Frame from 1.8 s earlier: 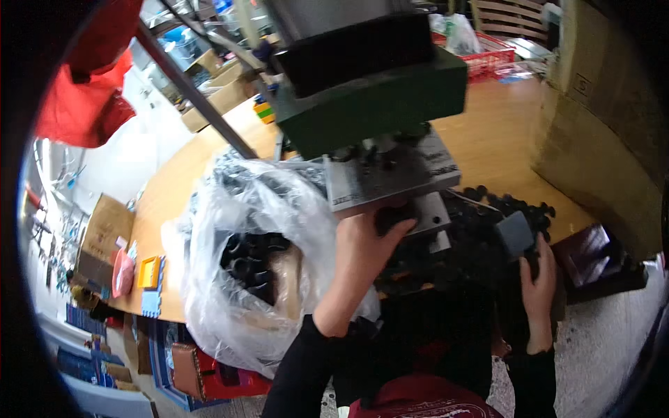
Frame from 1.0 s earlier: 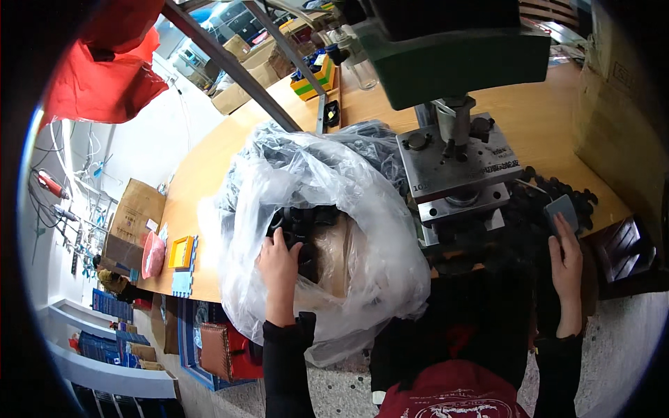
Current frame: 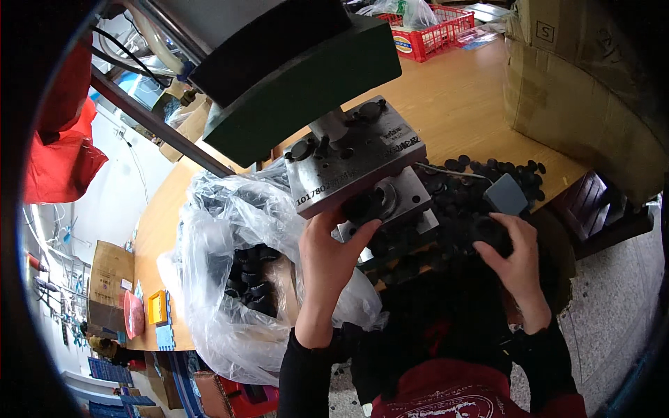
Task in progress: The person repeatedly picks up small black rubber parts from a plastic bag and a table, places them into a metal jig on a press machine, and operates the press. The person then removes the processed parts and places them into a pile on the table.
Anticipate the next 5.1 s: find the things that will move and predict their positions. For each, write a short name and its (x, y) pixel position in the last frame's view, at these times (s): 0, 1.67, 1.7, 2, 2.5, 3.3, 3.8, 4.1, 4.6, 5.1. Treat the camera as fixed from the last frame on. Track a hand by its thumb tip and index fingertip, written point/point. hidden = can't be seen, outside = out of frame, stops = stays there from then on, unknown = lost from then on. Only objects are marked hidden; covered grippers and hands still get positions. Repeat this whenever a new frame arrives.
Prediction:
black rubber cap: (361, 208) (386, 202) (386, 202) (388, 192) (515, 241) hidden hidden hidden hidden hidden
black rubber cap: hidden (253, 284) (251, 285) (291, 292) (374, 203) (377, 200) (377, 200) (375, 195) (506, 236) hidden
black rubber cap: hidden hidden hidden hidden hidden hidden (242, 275) (286, 288) (364, 206) (370, 205)
left hand: (373, 227)/(348, 195) (264, 286)/(249, 279) (260, 284)/(246, 275) (309, 312)/(283, 272) (386, 220)/(363, 195) (317, 275)/(301, 264) (246, 276)/(239, 268) (299, 302)/(285, 263) (382, 217)/(361, 192) (383, 213)/(353, 193)
right hand: (479, 245)/(495, 217) (482, 214)/(484, 185) (473, 217)/(475, 187) (366, 205)/(378, 174) (503, 251)/(517, 224) (498, 199)/(503, 186) (472, 221)/(471, 192) (362, 206)/(381, 174) (494, 247)/(509, 216) (498, 203)/(506, 177)

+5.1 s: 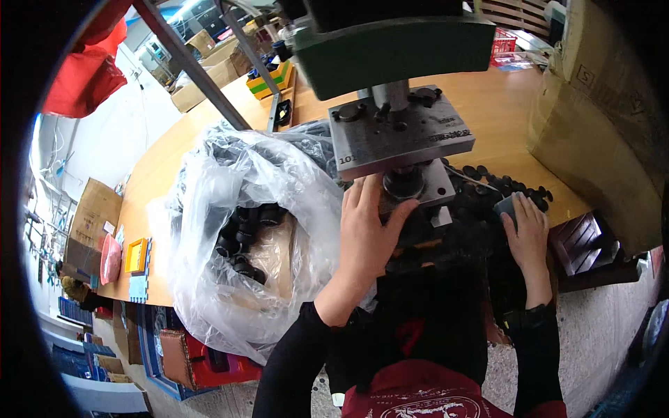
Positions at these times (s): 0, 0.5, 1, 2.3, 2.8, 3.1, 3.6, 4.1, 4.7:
black rubber cap: hidden (250, 268) (296, 239) (408, 186) (408, 186) (413, 178) (519, 265) hidden hidden
black rubber cap: hidden hidden hidden hidden (247, 245) (302, 233) (399, 186) (407, 187) (407, 187)
left hand: (408, 199)/(384, 173) (250, 272)/(239, 257) (275, 241)/(285, 225) (283, 249)/(271, 238) (248, 254)/(242, 234) (301, 243)/(291, 219) (406, 201)/(388, 169) (406, 204)/(383, 174) (263, 276)/(254, 264)
right hand: (507, 219)/(519, 197) (505, 229)/(512, 206) (386, 186)/(413, 158) (513, 222)/(520, 207) (441, 218)/(454, 186) (394, 186)/(420, 157) (512, 275)/(534, 251) (505, 223)/(516, 202) (498, 230)/(503, 207)

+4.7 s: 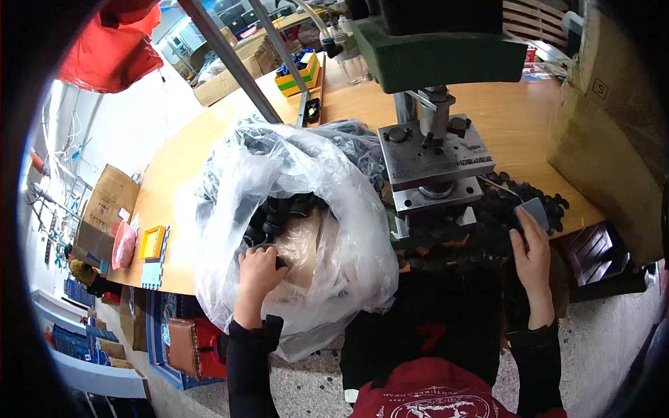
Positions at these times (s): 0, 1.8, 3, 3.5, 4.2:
black rubber cap: (278, 263) (436, 188) (523, 255) hidden hidden
black rubber cap: hidden (268, 208) (419, 183) (421, 180) (435, 190)
left hand: (283, 269)/(274, 257) (276, 211)/(257, 202) (427, 200)/(407, 169) (435, 189)/(415, 165) (283, 203)/(272, 207)
right hand: (514, 231)/(519, 209) (519, 226)/(524, 209) (516, 262)/(534, 240) (535, 239)/(548, 217) (513, 229)/(518, 208)

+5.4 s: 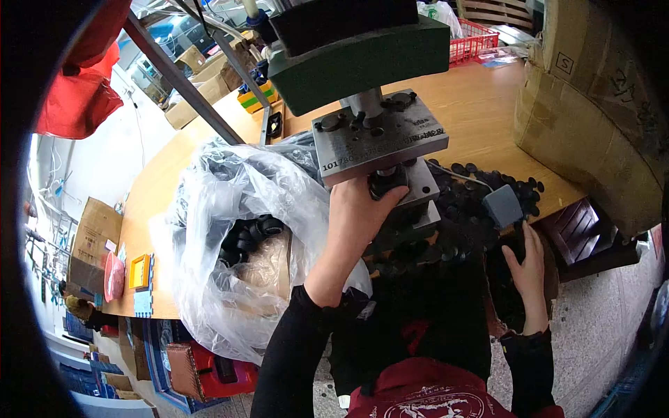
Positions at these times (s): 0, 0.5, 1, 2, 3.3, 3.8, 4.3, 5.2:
black rubber cap: hidden hidden (258, 243) (385, 187) (388, 185) (427, 198) hidden hidden
black rubber cap: hidden hidden hidden hidden (263, 236) (265, 246) (364, 194) (382, 190)
left hand: (401, 192)/(379, 162) (276, 234)/(266, 224) (268, 244)/(253, 234) (398, 191)/(372, 167) (268, 242)/(261, 232) (274, 251)/(258, 237) (375, 213)/(354, 182) (374, 213)/(347, 192)
right hand: (506, 247)/(525, 222) (499, 206)/(504, 196) (416, 211)/(427, 180) (509, 243)/(522, 217) (444, 211)/(451, 184) (416, 214)/(434, 178) (515, 276)/(535, 247) (486, 211)/(497, 194)

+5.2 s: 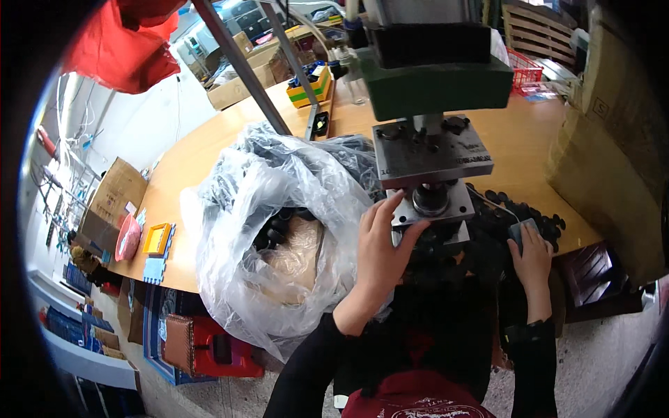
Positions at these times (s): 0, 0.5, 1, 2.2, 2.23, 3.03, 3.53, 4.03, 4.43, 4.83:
black rubber cap: hidden (291, 226) (312, 256) (431, 196) (427, 198) (427, 198) (427, 198) (440, 196) (519, 269) (535, 280)
black rubber cap: hidden hidden hidden hidden hidden (300, 221) (332, 271) (384, 242) (407, 203) (402, 198)
left hand: (417, 221)/(397, 197) (293, 237)/(281, 225) (325, 268)/(305, 240) (432, 214)/(413, 187) (427, 217)/(407, 190) (303, 225)/(285, 212) (317, 281)/(317, 251) (393, 264)/(375, 219) (424, 214)/(408, 186) (430, 206)/(410, 188)
right hand: (513, 240)/(525, 226) (503, 235)/(511, 213) (437, 190)/(457, 169) (513, 239)/(522, 223) (511, 238)/(519, 222) (512, 241)/(526, 221) (473, 239)/(486, 213) (432, 203)/(450, 179) (506, 277)/(529, 259) (531, 288)/(544, 271)

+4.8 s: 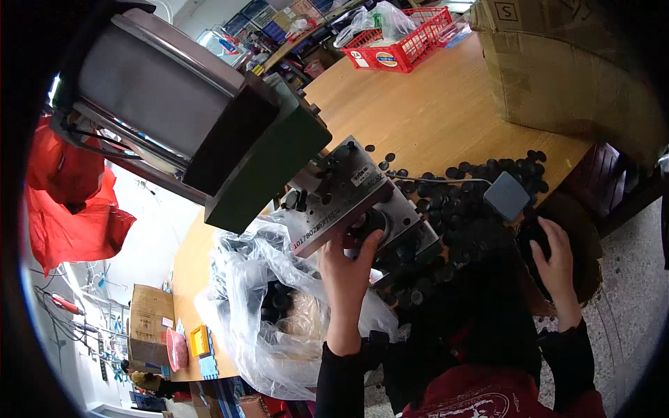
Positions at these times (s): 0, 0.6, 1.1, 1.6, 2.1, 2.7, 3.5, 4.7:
black rubber cap: (366, 225) (388, 224) (379, 212) (464, 243) (562, 260) hidden hidden hidden
black rubber cap: hidden (284, 294) (287, 295) (354, 240) (371, 222) (374, 222) (380, 226) hidden
black rubber cap: hidden hidden hidden hidden hidden hidden (281, 287) (372, 225)
left hand: (376, 233)/(353, 225) (291, 305)/(276, 296) (297, 302)/(281, 289) (367, 255)/(339, 230) (381, 233)/(355, 220) (380, 232)/(355, 214) (276, 289)/(268, 286) (387, 226)/(357, 213)
right hand: (535, 244)/(541, 219) (498, 205)/(501, 183) (364, 247)/(375, 209) (438, 269)/(449, 233) (554, 266)/(568, 247) (539, 232)/(554, 202) (473, 229)/(472, 201) (549, 234)/(555, 207)

